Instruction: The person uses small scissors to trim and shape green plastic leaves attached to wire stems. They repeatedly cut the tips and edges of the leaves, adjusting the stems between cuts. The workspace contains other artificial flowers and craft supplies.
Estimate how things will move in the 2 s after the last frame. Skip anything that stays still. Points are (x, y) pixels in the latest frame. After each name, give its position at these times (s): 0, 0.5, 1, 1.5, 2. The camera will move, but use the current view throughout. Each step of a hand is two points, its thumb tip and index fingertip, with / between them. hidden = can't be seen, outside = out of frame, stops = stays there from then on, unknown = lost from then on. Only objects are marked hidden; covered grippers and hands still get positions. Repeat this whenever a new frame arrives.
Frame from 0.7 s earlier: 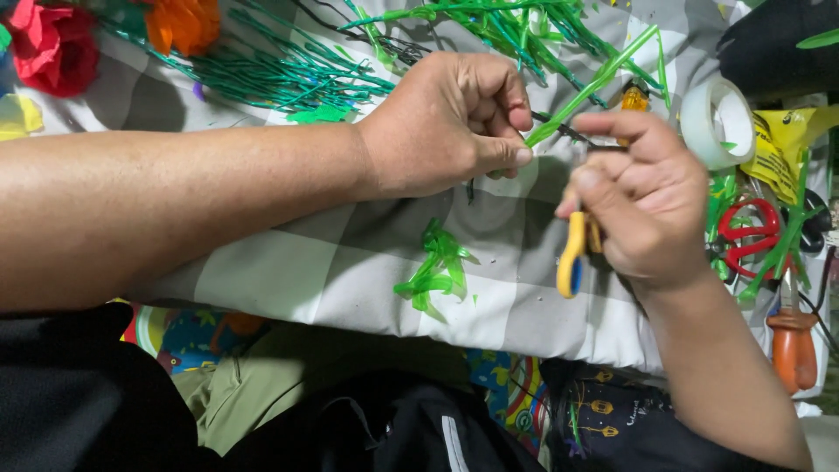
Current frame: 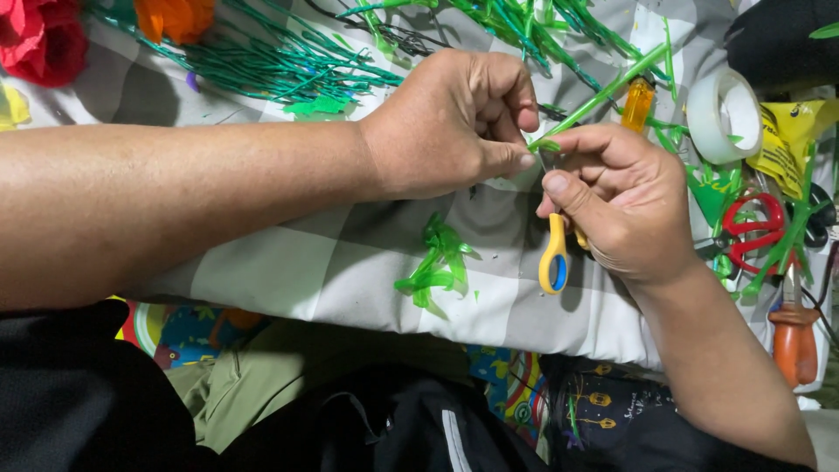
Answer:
green stem with plastic leaves: (599, 97) (594, 102) (590, 99) (579, 103) (579, 98)
left hand: (537, 163)/(522, 134) (530, 168)/(525, 142) (524, 168)/(506, 142) (511, 168)/(498, 149) (515, 165)/(495, 143)

